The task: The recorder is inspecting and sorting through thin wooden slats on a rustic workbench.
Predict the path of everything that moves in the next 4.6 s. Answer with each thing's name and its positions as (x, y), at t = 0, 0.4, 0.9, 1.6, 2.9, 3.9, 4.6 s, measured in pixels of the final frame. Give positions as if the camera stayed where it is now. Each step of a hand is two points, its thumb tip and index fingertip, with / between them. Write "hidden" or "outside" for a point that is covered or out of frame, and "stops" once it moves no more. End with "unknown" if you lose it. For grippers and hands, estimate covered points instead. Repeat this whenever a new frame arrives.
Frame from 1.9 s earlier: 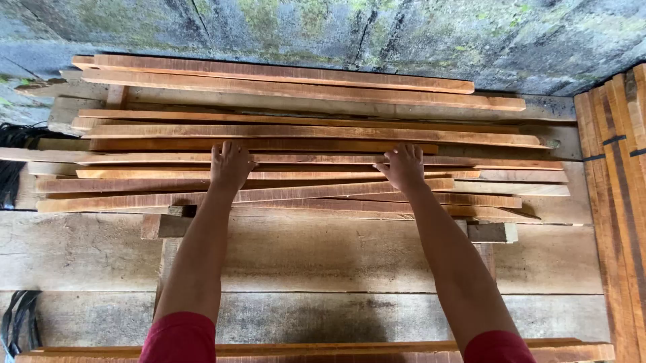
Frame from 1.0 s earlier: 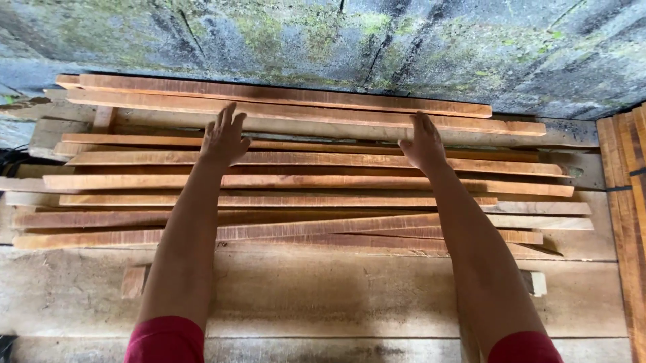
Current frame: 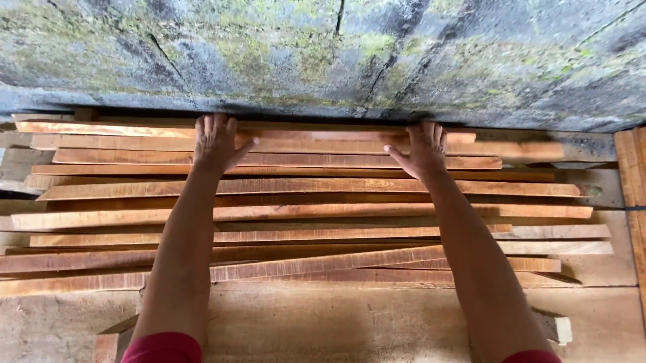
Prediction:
short reddish-brown wooden slat: (252, 133) (254, 142) (249, 143) (272, 187) (288, 235) (333, 349) (327, 346)
short golden wooden slat: (278, 159) (278, 159) (272, 173) (282, 210) (258, 285) stops
long light-orange wooden slat: (300, 147) (300, 155) (297, 160) (313, 198) hidden (323, 248) (323, 248)
left hand: (253, 144)/(232, 127) (264, 156)/(239, 135) (261, 161)/(236, 145) (264, 204)/(248, 170) (223, 261)/(202, 249) outside outside/(259, 361)
right hand: (387, 150)/(407, 131) (383, 168)/(400, 141) (382, 172)/(403, 153) (393, 206)/(407, 172) (461, 278)/(467, 241) outside/(464, 361) outside/(428, 355)

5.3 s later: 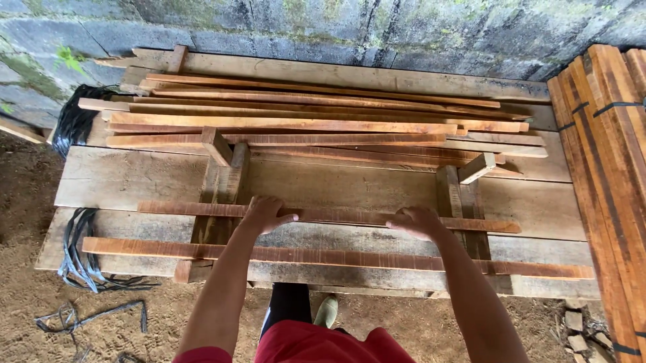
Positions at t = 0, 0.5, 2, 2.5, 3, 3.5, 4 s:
short reddish-brown wooden slat: (329, 216) (329, 214) (325, 244) (326, 225) (324, 241) (329, 225) (325, 240)
left hand: (297, 219)/(282, 211) (300, 214)/(286, 205) (279, 244)/(272, 250) (284, 224)/(278, 217) (287, 238)/(276, 244) (285, 224)/(279, 219) (285, 236)/(275, 238)
right hand: (391, 225)/(397, 219) (387, 224)/(395, 219) (403, 257)/(403, 263) (399, 231)/(399, 227) (398, 248)/(409, 256) (396, 233)/(401, 229) (394, 243)/(401, 247)

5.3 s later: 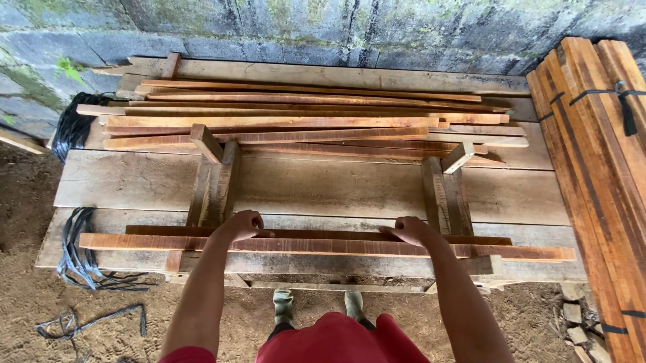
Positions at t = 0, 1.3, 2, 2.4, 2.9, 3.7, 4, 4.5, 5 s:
short golden wooden slat: (275, 122) (275, 122) (275, 122) (264, 116) (267, 119) (286, 144) (318, 179) (311, 211) (312, 226)
left hand: (264, 236)/(261, 233) (272, 223)/(258, 231) (254, 147)/(250, 131) (260, 126)/(253, 107) (252, 131)/(249, 112) (281, 149)/(277, 136) (278, 191)/(262, 177) (283, 218)/(279, 204) (283, 225)/(282, 225)
right hand: (390, 235)/(398, 240) (398, 232)/(400, 241) (379, 149)/(381, 132) (349, 121)/(351, 102) (355, 127)/(357, 108) (361, 155)/(376, 138) (368, 186)/(380, 166) (369, 222)/(371, 206) (374, 231)/(374, 230)

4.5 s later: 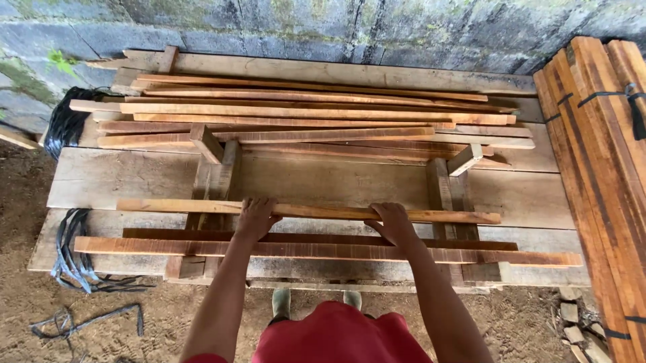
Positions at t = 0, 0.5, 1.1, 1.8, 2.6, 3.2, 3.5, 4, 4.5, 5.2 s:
short golden wooden slat: (309, 211) (310, 226) (316, 224) (311, 234) stops
left hand: (280, 218)/(277, 203) (280, 225)/(279, 225) (276, 212)/(263, 218) (272, 219)/(260, 229) (280, 238)/(280, 231) (267, 226)/(260, 232) (270, 217)/(251, 227) (267, 212)/(251, 226) stops
right hand: (367, 223)/(370, 207) (373, 232)/(373, 231) (377, 220)/(397, 225) (383, 226)/(396, 232) (367, 243)/(371, 236) (385, 227)/(399, 235) (384, 220)/(396, 228) (384, 217)/(397, 231) (388, 215)/(399, 231) (390, 216)/(399, 230)

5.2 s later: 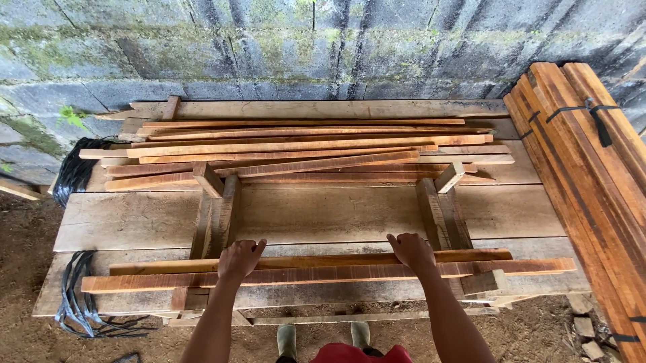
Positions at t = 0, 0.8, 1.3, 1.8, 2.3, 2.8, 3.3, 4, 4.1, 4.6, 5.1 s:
long light-orange wooden slat: (308, 144) (308, 144) (308, 144) (308, 144) (308, 144) (308, 144) (306, 138) (308, 138) (310, 136) (316, 153) (321, 230)
left hand: (264, 244)/(253, 261) (264, 244)/(255, 256) (304, 263)/(289, 266) (301, 264)/(284, 264) (298, 231)/(295, 237) (270, 184)/(263, 176) (269, 149)/(259, 137) (267, 145)/(257, 137) (269, 147)/(259, 128) (273, 143)/(257, 144) (282, 234)/(268, 230)
right hand: (387, 237)/(398, 251) (389, 238)/(401, 252) (342, 264)/(357, 266) (369, 261)/(388, 265) (375, 226)/(388, 242) (366, 174)/(373, 166) (348, 139)/(354, 124) (361, 138)/(370, 130) (368, 138)/(377, 128) (396, 160)/(401, 148) (376, 231)/(391, 231)

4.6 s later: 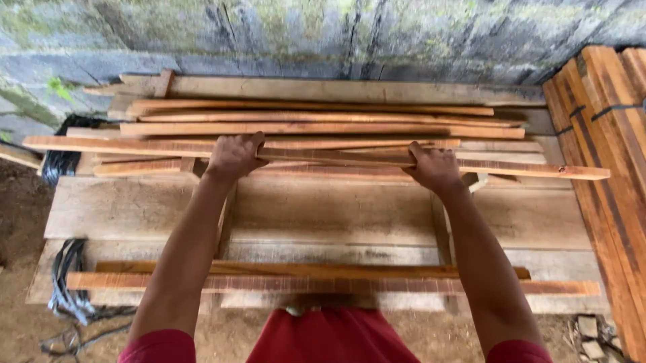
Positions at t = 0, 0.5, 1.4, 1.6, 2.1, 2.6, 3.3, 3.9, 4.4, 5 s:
long light-orange wooden slat: (318, 156) (321, 238) (319, 269) (320, 269) (318, 280) (321, 272) (317, 271) (324, 269) (319, 275) (317, 273)
left hand: (271, 146)/(252, 147) (279, 241)/(265, 234) (265, 270)/(262, 259) (268, 272)/(263, 259) (264, 269)/(258, 268) (263, 263)/(255, 274) (266, 259)/(258, 266) (313, 294)/(311, 260) (257, 299)/(253, 267) (261, 275)/(248, 267)
right hand: (409, 167)/(415, 154) (380, 244)/(397, 242) (397, 281)/(402, 266) (398, 278)/(405, 264) (404, 263)/(412, 270) (402, 267)/(411, 271) (403, 262)/(417, 272) (337, 295)/(341, 264) (398, 302)/(405, 270) (396, 275)/(411, 274)

